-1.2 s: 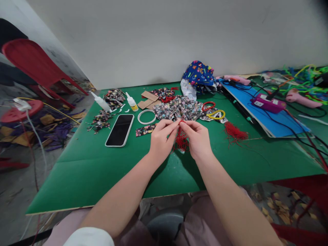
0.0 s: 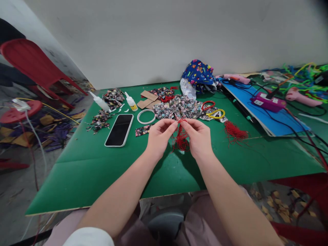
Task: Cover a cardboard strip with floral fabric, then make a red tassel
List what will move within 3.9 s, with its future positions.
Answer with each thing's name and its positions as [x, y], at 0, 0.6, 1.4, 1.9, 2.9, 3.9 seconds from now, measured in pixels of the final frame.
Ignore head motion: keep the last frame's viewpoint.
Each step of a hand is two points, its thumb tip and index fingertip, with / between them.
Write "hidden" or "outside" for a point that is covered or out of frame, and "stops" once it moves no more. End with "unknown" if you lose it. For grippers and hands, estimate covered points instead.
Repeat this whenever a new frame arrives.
right hand: [182, 122]/[182, 120] [181, 124]/[181, 123] [182, 126]/[182, 123] [183, 128]/[181, 127] [184, 123]/[184, 122] [182, 125]/[181, 126]

